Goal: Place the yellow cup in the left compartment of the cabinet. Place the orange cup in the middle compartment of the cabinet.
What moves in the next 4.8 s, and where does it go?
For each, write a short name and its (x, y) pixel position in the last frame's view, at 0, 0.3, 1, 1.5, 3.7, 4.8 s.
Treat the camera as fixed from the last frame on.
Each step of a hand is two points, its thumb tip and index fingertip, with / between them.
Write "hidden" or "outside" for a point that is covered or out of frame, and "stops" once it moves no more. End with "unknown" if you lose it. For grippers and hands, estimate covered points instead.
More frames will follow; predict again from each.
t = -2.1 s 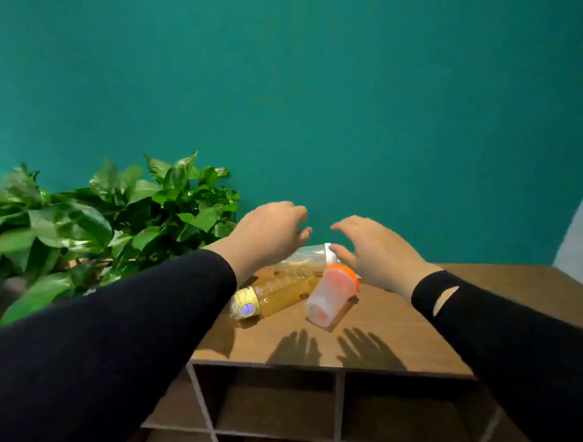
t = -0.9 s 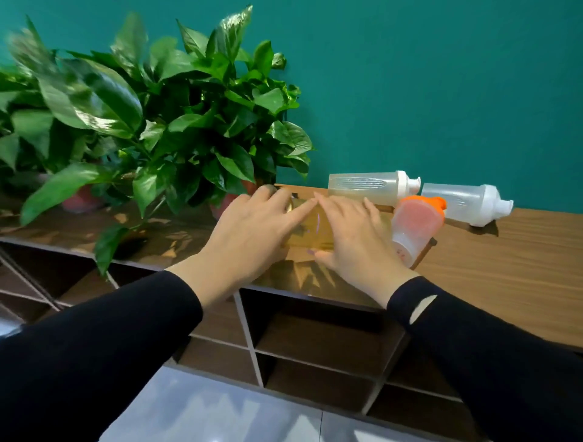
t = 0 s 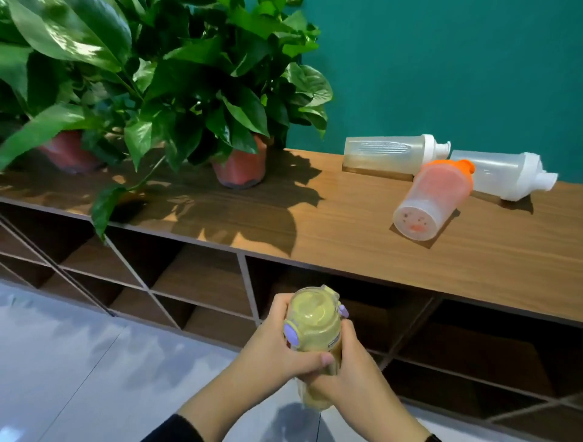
yellow translucent bottle: (316, 342) (295, 308) (290, 285) (292, 290) stops
shaker cup with orange lid: (435, 198) (435, 198) (435, 198) (435, 198) (361, 310) (362, 314)
left hand: (330, 364)/(314, 301) (311, 323)/(286, 291) (301, 295)/(283, 274) (295, 311)/(300, 311) (365, 332)/(347, 302) (393, 173)/(394, 130)
right hand: (293, 370)/(319, 311) (281, 339)/(300, 301) (292, 312)/(312, 278) (313, 322)/(317, 335) (357, 328)/(358, 325) (466, 240)/(471, 219)

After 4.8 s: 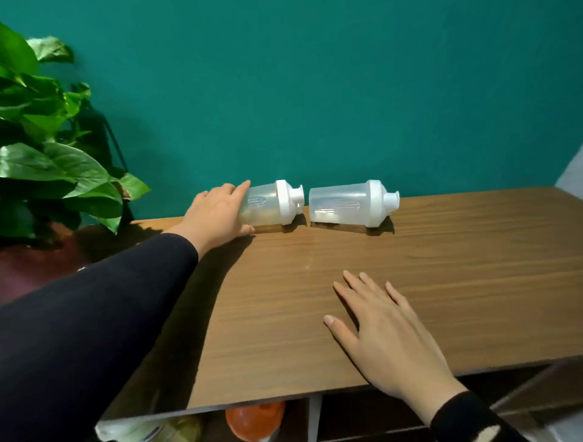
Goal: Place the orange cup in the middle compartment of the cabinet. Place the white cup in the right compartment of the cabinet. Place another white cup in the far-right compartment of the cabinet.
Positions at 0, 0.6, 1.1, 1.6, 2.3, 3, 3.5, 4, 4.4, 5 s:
tall shaker cup with white lid: (260, 205) (385, 293) outside (366, 397) (362, 402) stops
short shaker cup with white lid: (353, 204) (353, 204) (353, 204) (353, 204) (353, 204) (360, 202) (446, 215) outside (463, 420) (435, 379)
left hand: (256, 230)/(245, 182) (387, 409)/(313, 270) outside/(404, 422) (356, 425)/(363, 433) outside/(392, 425) (354, 220)/(345, 178) (449, 265)/(411, 192) outside outside/(480, 406) (447, 405)/(432, 384)
right hand: (327, 310)/(334, 273) outside/(409, 333) outside/(426, 432) (351, 424)/(360, 402) (435, 421)/outside (399, 285)/(400, 258) (457, 268)/(458, 237) outside outside/(472, 397) (432, 406)/(457, 367)

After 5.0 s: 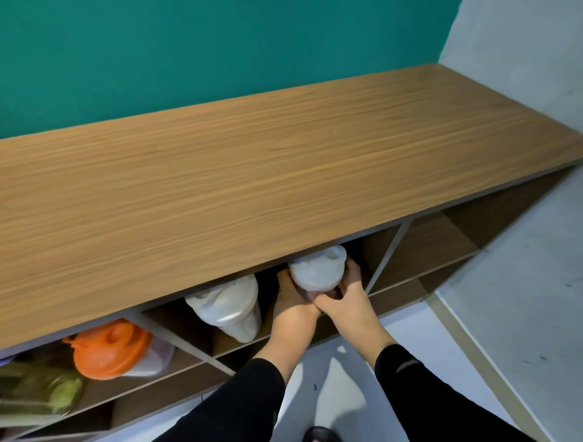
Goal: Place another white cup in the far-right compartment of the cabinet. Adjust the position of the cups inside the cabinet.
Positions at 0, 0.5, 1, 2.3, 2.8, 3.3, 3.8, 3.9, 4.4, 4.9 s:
yellow translucent bottle: (32, 390) (32, 390) (32, 390) (32, 390) (32, 390) (32, 390) (32, 390) (32, 390) (24, 380) (36, 375)
left hand: (324, 292)/(308, 277) (317, 305)/(308, 276) (311, 303)/(293, 269) (236, 339)/(214, 302) (195, 384)/(211, 369) (103, 405)/(96, 371) (110, 379)/(105, 343) (107, 380)/(108, 347) outside outside
right hand: (312, 297)/(336, 257) (315, 292)/(336, 263) (317, 294)/(331, 280) (261, 323)/(254, 309) (252, 362)/(238, 381) (131, 372)/(147, 335) (140, 377)/(160, 334) (144, 381)/(169, 336) (30, 420)/(37, 367) (37, 409)/(33, 360)

